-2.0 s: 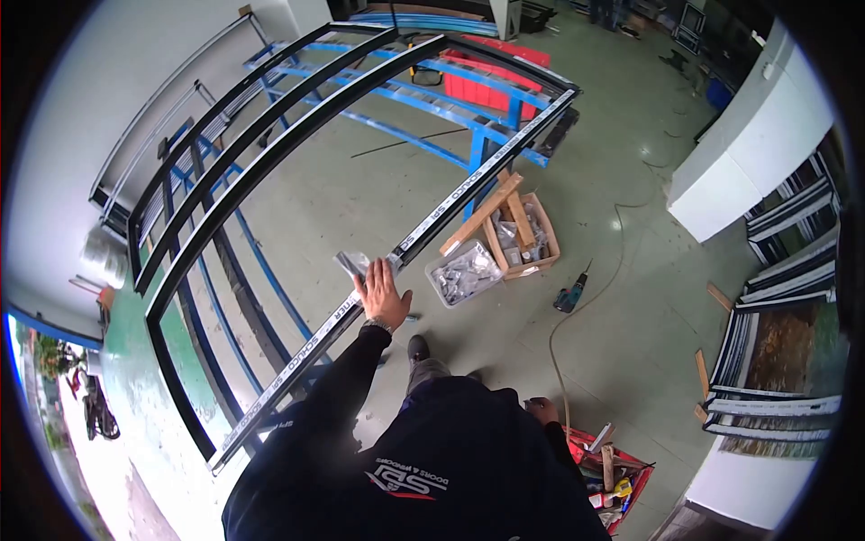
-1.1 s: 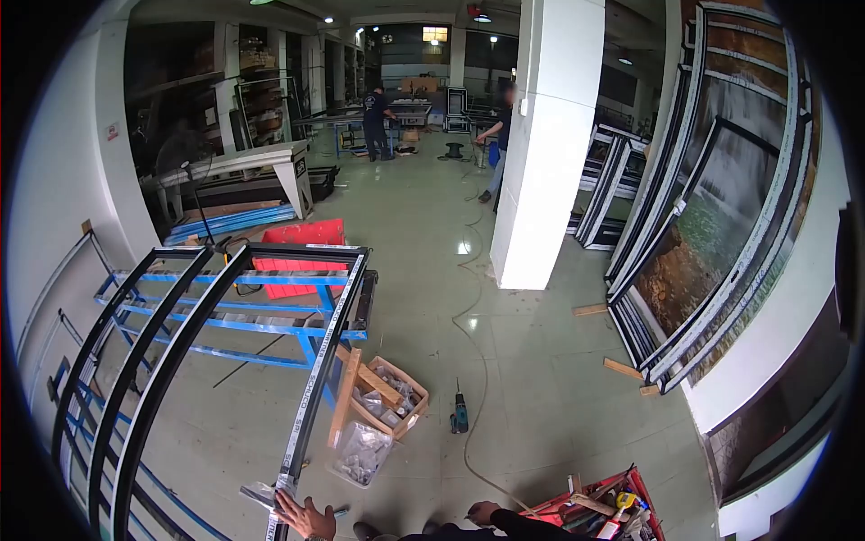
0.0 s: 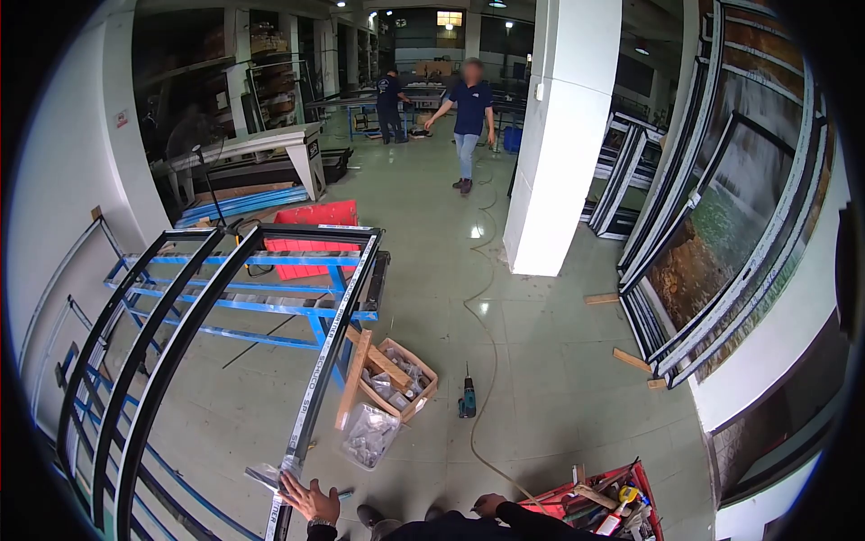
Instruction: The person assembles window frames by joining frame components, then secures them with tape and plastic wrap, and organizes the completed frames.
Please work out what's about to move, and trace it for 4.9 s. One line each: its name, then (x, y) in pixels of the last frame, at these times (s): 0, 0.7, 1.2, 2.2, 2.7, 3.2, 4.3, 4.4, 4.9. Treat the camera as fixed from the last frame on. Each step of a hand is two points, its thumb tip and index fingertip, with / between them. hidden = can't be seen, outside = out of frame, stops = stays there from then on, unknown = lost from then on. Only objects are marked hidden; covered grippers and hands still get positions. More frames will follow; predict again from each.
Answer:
left hand: (335, 493)/(318, 486) (335, 493)/(317, 486) (317, 492)/(305, 486) (298, 489)/(258, 465) (291, 490)/(255, 475) (292, 493)/(273, 493) stops

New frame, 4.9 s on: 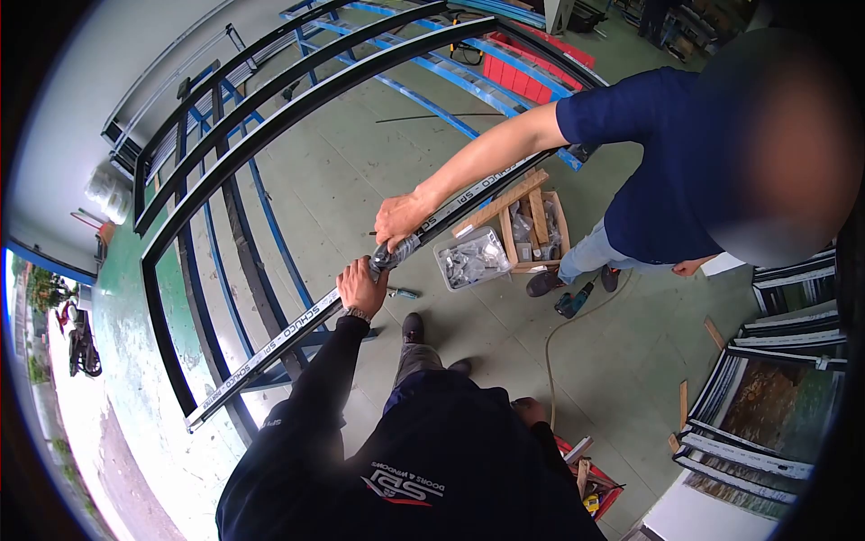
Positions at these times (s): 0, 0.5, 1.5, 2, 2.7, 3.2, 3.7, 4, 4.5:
left hand: (385, 273)/(367, 260) (386, 272)/(367, 260) (386, 272)/(368, 259) (389, 275)/(367, 256) (422, 303)/(413, 287) (373, 279)/(359, 272) stops

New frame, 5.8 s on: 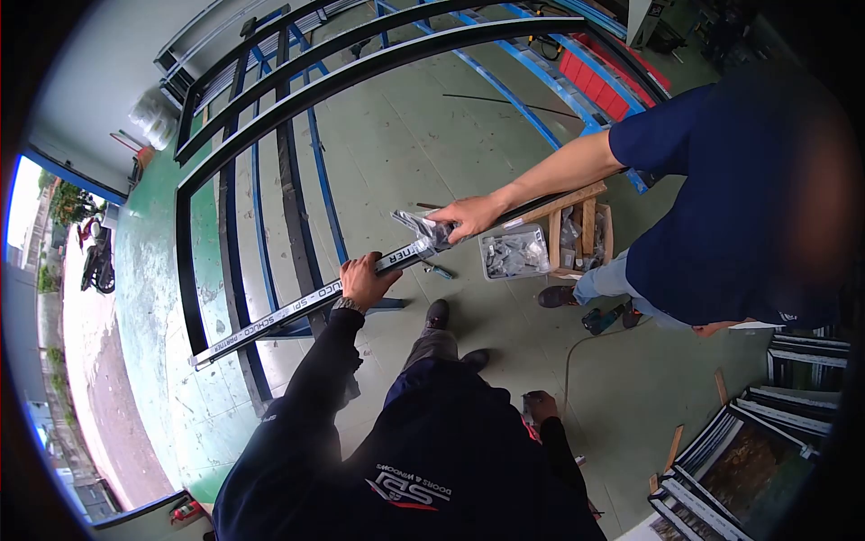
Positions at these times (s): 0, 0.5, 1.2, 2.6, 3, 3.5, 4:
black window frame with white printed tape: (459, 227) (459, 227) (459, 227) (459, 227) (459, 227) (491, 215) (491, 215)
left hand: (399, 275)/(377, 256) (450, 272)/(437, 222) (430, 255)/(441, 225) (396, 249)/(386, 240) (364, 277)/(383, 293) (399, 240)/(372, 283) (345, 279)/(360, 252)
right hand: (525, 398)/(529, 394) (504, 386)/(507, 388) (503, 462)/(509, 474) (521, 311)/(522, 311) (520, 228)/(533, 196) (502, 222)/(487, 198) (509, 219)/(496, 207)

